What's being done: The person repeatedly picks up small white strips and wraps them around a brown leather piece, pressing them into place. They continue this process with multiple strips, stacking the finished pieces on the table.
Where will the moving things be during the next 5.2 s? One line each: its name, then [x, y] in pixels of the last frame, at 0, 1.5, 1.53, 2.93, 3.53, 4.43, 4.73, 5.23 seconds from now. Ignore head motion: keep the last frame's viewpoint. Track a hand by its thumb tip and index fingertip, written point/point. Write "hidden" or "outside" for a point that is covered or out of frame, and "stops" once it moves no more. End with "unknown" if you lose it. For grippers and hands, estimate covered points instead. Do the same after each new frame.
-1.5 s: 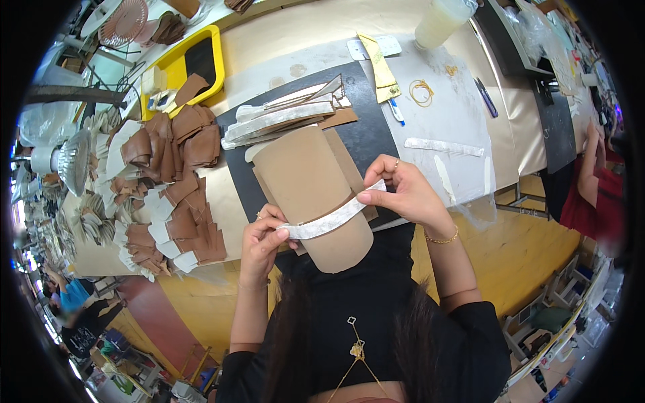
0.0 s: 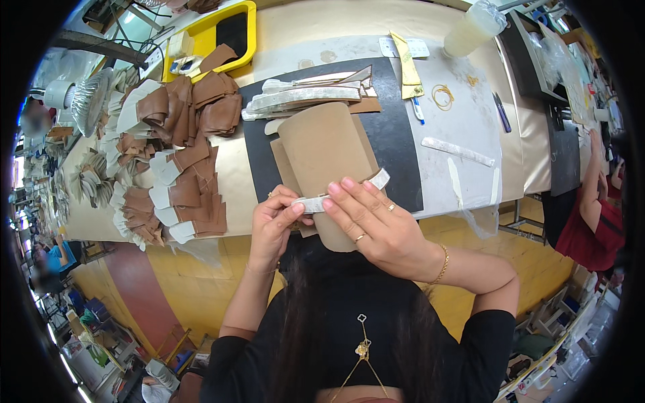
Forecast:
white reinforcement strip: [459, 151] [459, 151] [459, 151] [459, 151] [459, 151] [440, 153] [436, 145] [387, 173]
brown leather strap with white tip: hidden hidden hidden hidden hidden [84, 165] [84, 211] [334, 156]
left hand: [298, 205]/[303, 207] [294, 208]/[297, 213] [294, 209]/[297, 213] [106, 158]/[106, 159] [110, 154]/[113, 154] [60, 182]/[64, 168] [39, 245]/[41, 225] [387, 164]/[383, 166]
right hand: [354, 228]/[331, 203] [348, 217]/[381, 164] [347, 220]/[381, 163] [456, 148]/[456, 143] [452, 151]/[455, 148] [450, 152]/[450, 151] [441, 153]/[444, 150] [402, 187]/[414, 181]

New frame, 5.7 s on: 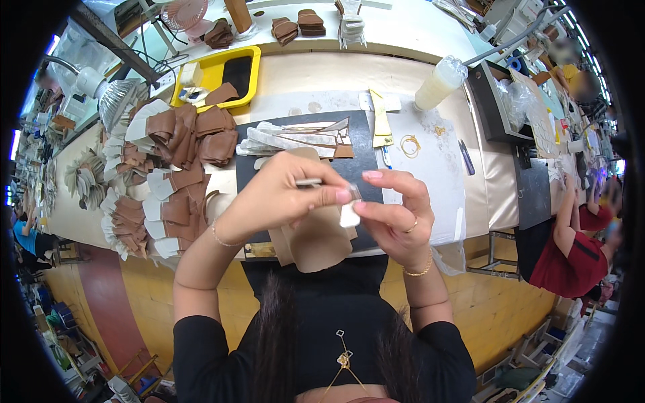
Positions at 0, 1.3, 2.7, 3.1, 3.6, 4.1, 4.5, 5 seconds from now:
white reinforcement strip: [354, 193] [427, 194] [311, 221] [312, 221] [314, 222] stops
brown leather strap with white tip: [347, 213] hidden [311, 232] [309, 232] [313, 231] [313, 233] [307, 218] [314, 216]
left hand: [346, 197]/[344, 196] [354, 181]/[398, 152] [267, 210]/[295, 228] [278, 218]/[297, 230] [292, 229]/[298, 231] [293, 230]/[298, 232] stops
right hand: [360, 209]/[361, 204] [433, 190]/[409, 171] [315, 215]/[328, 213] [316, 216]/[329, 213] [318, 216]/[330, 213] [322, 220]/[330, 216] [322, 219]/[331, 214] [327, 219]/[342, 211]

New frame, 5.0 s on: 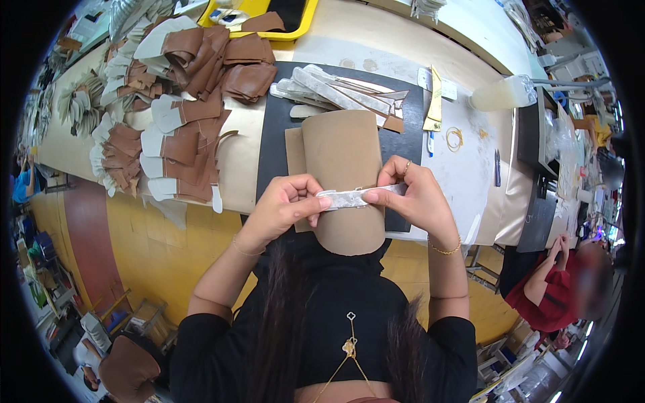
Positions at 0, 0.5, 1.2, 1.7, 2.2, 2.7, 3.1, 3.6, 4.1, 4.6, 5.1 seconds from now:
white reinforcement strip: [358, 197] [357, 206] [349, 206] [339, 204] [339, 200] [355, 195] [347, 199] [334, 203] [337, 202] [345, 195] [370, 96]
brown leather strap with white tip: [354, 189] [354, 197] [348, 200] [340, 198] [341, 194] [365, 188] [351, 194] [334, 197] [338, 195] [346, 188] [372, 90]
left hand: [329, 199]/[325, 203] [307, 205]/[303, 205] [304, 200]/[301, 198] [291, 197]/[291, 192] [289, 194]/[291, 190] [298, 202]/[296, 200] [303, 203]/[301, 202] [301, 205]/[298, 203] [299, 204]/[297, 204] [309, 199]/[303, 192] [319, 91]/[311, 89]
right hand: [367, 196]/[383, 191] [379, 208]/[385, 201] [370, 200]/[379, 190] [375, 194]/[377, 183] [386, 191]/[376, 193] [329, 254]/[322, 204] [353, 232]/[339, 201] [340, 229]/[358, 200] [344, 218]/[375, 186] [340, 234]/[378, 191] [433, 196]/[442, 186]

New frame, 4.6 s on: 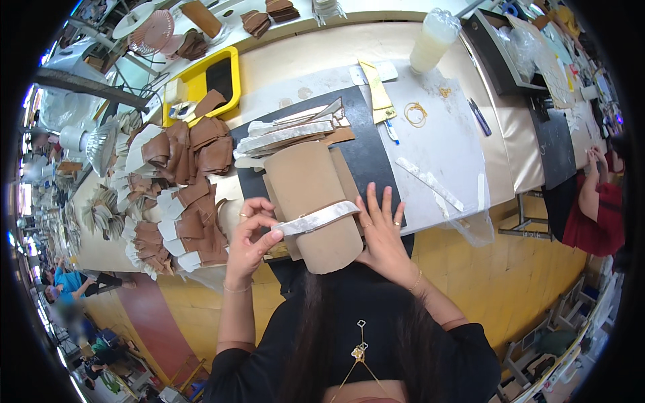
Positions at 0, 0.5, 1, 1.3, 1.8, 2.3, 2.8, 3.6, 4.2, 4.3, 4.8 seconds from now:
white reinforcement strip: [316, 219] [295, 127] hidden hidden hidden hidden hidden hidden hidden hidden hidden
white reinforcement strip: [430, 182] [430, 182] [430, 182] [408, 171] [415, 159] [375, 200] [267, 234] [276, 228] [292, 226] [294, 225] [310, 221]
brown leather strap with white tip: [315, 213] [294, 121] hidden hidden hidden hidden hidden hidden hidden hidden hidden
brown leather strap with white tip: [220, 224] [220, 224] [220, 224] [228, 227] [242, 213] [323, 217] [308, 231] [305, 230] [316, 217] stops
left hand: [284, 234]/[281, 229] [252, 147]/[250, 147] [215, 234]/[210, 237] [248, 258]/[240, 263] [220, 250]/[220, 235] [291, 219]/[297, 226] [274, 211]/[302, 225] [298, 224]/[306, 228] [294, 226]/[299, 233] [294, 227]/[298, 232] [285, 230]/[291, 234]
right hand: [343, 252]/[362, 199] [423, 179]/[430, 164] [423, 170]/[424, 159] [423, 169]/[426, 164] [427, 159]/[428, 148] [406, 180]/[402, 177] [300, 217]/[316, 214] [308, 221]/[318, 214] [324, 218]/[331, 211] [324, 216]/[332, 211] [339, 216]/[350, 204]

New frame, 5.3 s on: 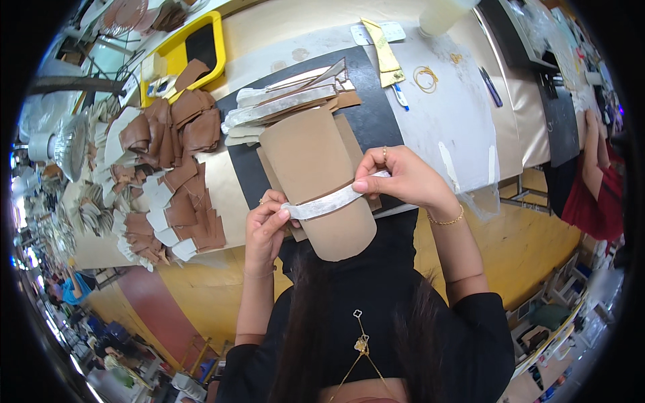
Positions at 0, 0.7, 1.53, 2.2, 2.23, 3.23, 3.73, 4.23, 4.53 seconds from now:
white reinforcement strip: [332, 203] [321, 202] [322, 198] [321, 205] [322, 205] [279, 94] hidden hidden hidden
brown leather strap with white tip: [328, 195] [319, 195] [319, 194] [319, 198] [320, 198] [279, 86] hidden hidden hidden
bundle of finished leather straps: [289, 102] [289, 102] [289, 102] [289, 102] [289, 102] [289, 102] [287, 101] [304, 92] [301, 95]
left hand: [284, 211]/[289, 215] [276, 214]/[280, 215] [279, 217]/[284, 219] [291, 216]/[292, 219] [290, 216]/[292, 219] [233, 117]/[228, 120] [263, 145]/[254, 81] [274, 123]/[282, 66] [297, 112]/[300, 69]
right hand: [352, 186]/[359, 185] [352, 178]/[356, 182] [342, 282]/[305, 218] [351, 227]/[333, 191] [351, 226]/[339, 185] [329, 81]/[322, 73] [311, 94]/[313, 92] [349, 71]/[339, 56] [367, 89]/[365, 74]

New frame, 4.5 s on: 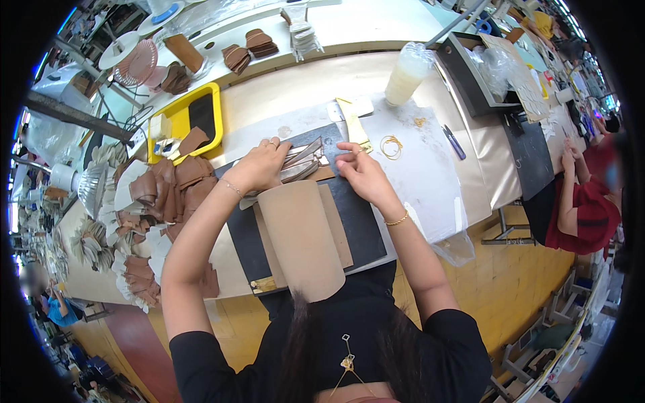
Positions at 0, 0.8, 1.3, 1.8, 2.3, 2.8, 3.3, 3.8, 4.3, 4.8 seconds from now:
bundle of finished leather straps: [286, 166] [284, 170] [254, 157] [186, 109] [266, 158] [288, 187] [296, 156] [307, 130] [306, 132] [314, 162]
yellow rubber band: hidden [418, 123] [414, 129] [339, 117] [378, 175] [384, 166] [390, 158] [416, 157] [370, 139] [422, 171]
left hand: [282, 182]/[285, 144] [292, 188]/[286, 168] [268, 161]/[263, 138] [195, 106]/[192, 72] [261, 155]/[266, 120] [272, 159]/[289, 150] [324, 173]/[301, 121] [348, 147]/[329, 125] [344, 151]/[316, 106] [351, 200]/[337, 135]
right hand: [339, 162]/[339, 147] [416, 128]/[420, 126] [415, 128]/[419, 130] [354, 120]/[357, 101] [360, 159]/[366, 128] [343, 180]/[336, 141] [364, 175]/[372, 142] [408, 146]/[413, 124] [363, 174]/[361, 121] [397, 201]/[409, 118]

